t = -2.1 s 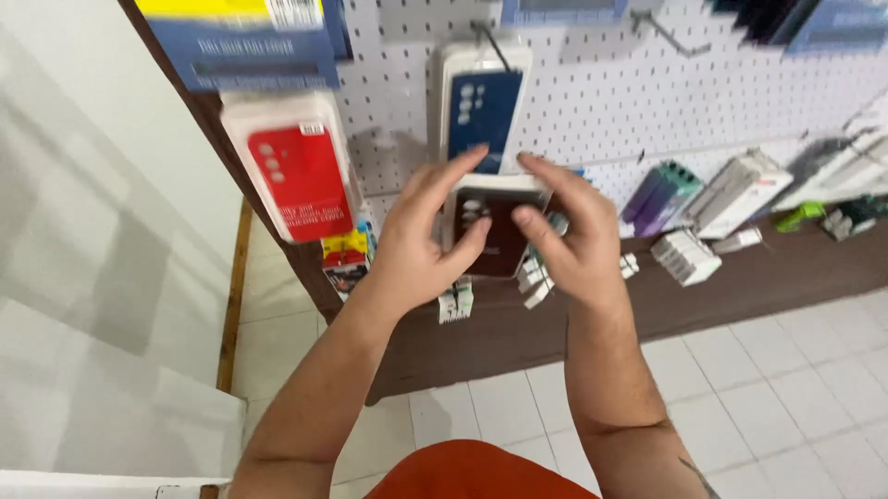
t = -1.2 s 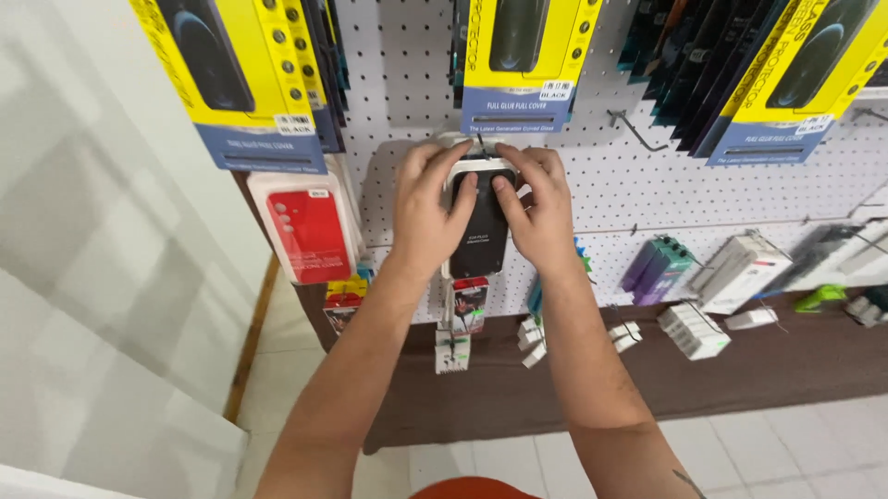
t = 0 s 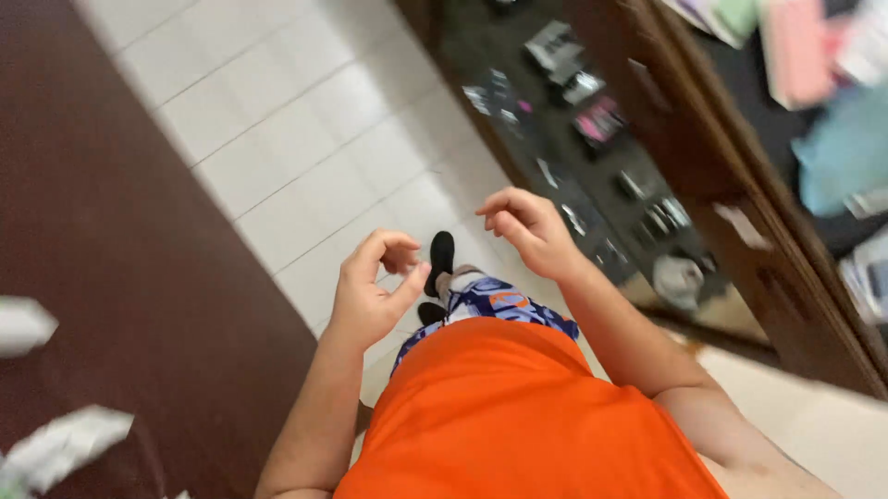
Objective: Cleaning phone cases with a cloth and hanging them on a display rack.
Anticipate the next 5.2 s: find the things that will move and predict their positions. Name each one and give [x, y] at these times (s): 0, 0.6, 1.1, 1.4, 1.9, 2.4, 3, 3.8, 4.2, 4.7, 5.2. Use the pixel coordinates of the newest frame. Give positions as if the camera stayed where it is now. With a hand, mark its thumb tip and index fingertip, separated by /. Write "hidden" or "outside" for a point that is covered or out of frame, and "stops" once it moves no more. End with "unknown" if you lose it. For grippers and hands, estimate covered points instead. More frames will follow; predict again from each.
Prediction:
pink phone case: [796, 49] [796, 49] [775, 50] outside [346, 128] [341, 319] outside outside outside hidden hidden
left hand: [424, 263]/[417, 248] [692, 186]/[702, 167] [691, 132]/[700, 116] [601, 48]/[597, 18] [337, 148]/[286, 144] [344, 331]/[300, 360] outside unknown
right hand: [496, 212]/[483, 213] [728, 134]/[741, 119] [725, 100]/[790, 80] [663, 59]/[740, 3] [371, 130]/[309, 45] [335, 321]/[253, 356] outside unknown

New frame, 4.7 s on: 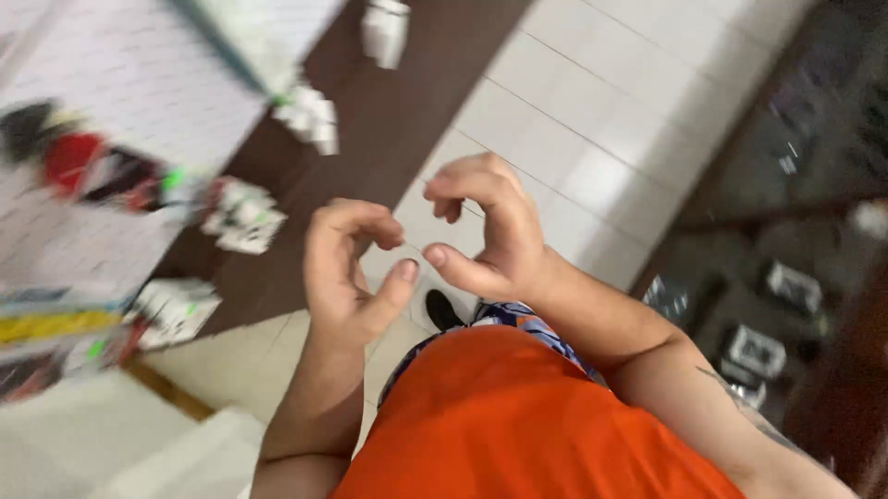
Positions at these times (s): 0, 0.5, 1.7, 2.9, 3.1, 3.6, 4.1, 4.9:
left hand: [420, 269]/[380, 212] [749, 465]/[791, 421] outside outside outside outside outside [875, 438]/outside
right hand: [429, 251]/[432, 187] outside outside outside outside outside outside outside

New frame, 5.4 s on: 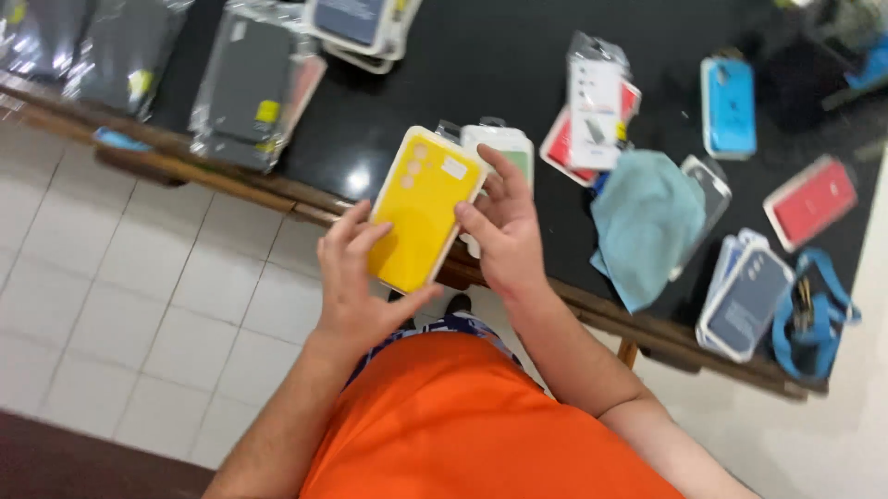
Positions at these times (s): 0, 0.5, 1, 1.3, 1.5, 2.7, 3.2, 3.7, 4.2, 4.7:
yellow phone case: [420, 211] [295, 366] outside outside outside outside outside outside outside outside
left hand: [439, 286]/[388, 225] [322, 388]/[273, 369] outside outside outside outside unknown
right hand: [460, 208]/[486, 148] [319, 309]/[269, 279] outside outside outside outside unknown

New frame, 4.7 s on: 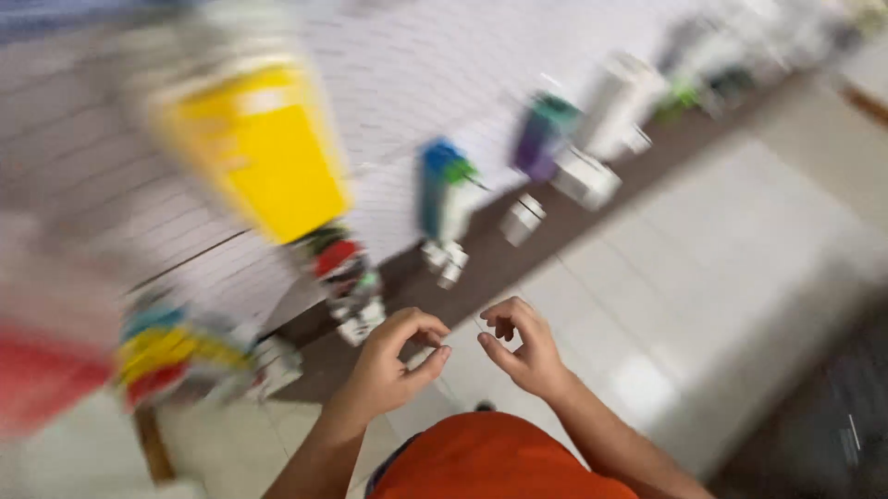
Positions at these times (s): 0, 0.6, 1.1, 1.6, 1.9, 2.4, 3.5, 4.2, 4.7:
green phone case: outside outside outside outside outside outside outside [479, 325] [409, 177]
purple phone case: hidden hidden hidden hidden hidden outside outside [427, 316] [316, 258]
left hand: [445, 347]/[447, 338] outside outside outside outside outside outside [450, 335]/[436, 309] [301, 277]/[298, 258]
right hand: [483, 333]/[485, 323] outside outside outside outside outside outside [490, 310]/[494, 258] [414, 147]/[393, 89]

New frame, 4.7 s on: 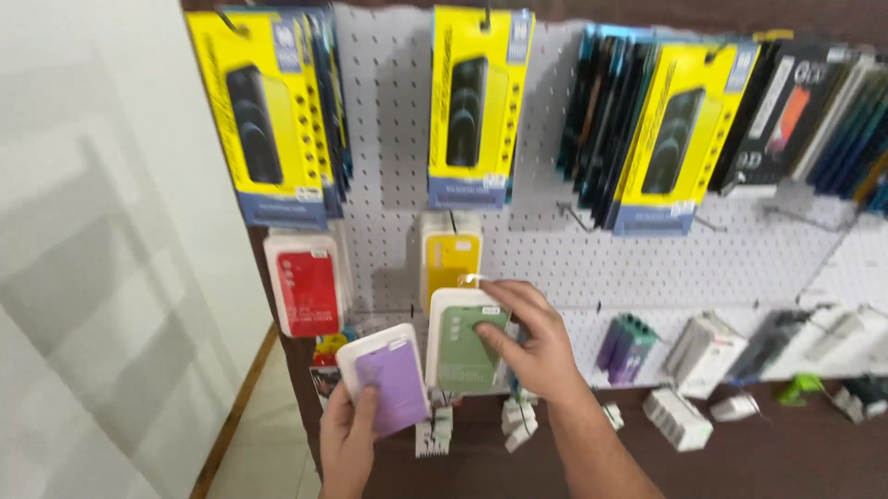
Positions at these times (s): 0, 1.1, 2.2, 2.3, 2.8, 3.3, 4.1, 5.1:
green phone case: [466, 342] [459, 278] [459, 278] [459, 278] [459, 278] hidden hidden hidden
purple phone case: [387, 381] [424, 394] outside outside [480, 362] [460, 293] [454, 294] [432, 297]
left hand: [369, 389]/[375, 375] [406, 392]/[417, 387] [460, 481]/[466, 449] [460, 462]/[467, 429] [461, 340]/[475, 307] [453, 272]/[465, 239] [446, 265]/[455, 238] outside
right hand: [481, 325]/[481, 285] [485, 300]/[490, 265] [478, 494]/[475, 445] [482, 480]/[479, 430] [482, 346]/[483, 307] [466, 279]/[469, 237] [461, 279]/[462, 237] outside

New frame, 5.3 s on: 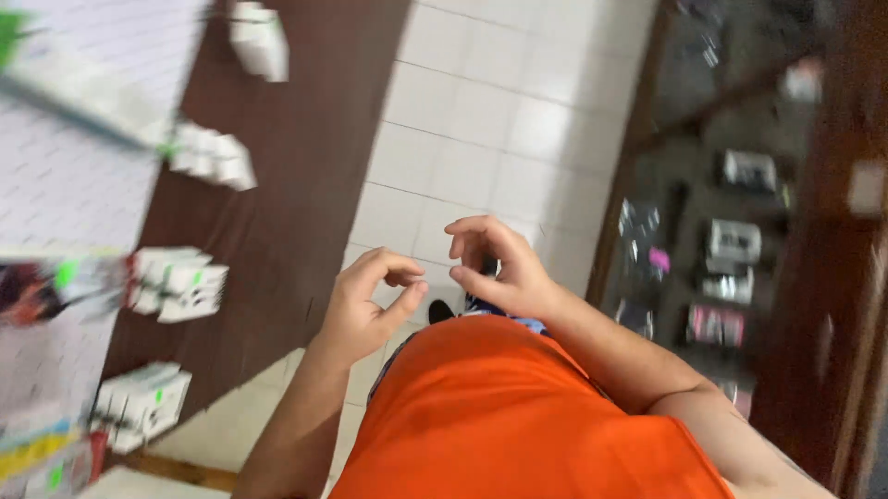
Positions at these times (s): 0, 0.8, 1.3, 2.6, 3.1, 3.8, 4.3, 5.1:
left hand: [426, 284]/[425, 274] [828, 459]/[841, 454] outside outside outside outside outside outside
right hand: [454, 272]/[450, 231] [815, 476]/[823, 475] outside outside outside outside outside outside

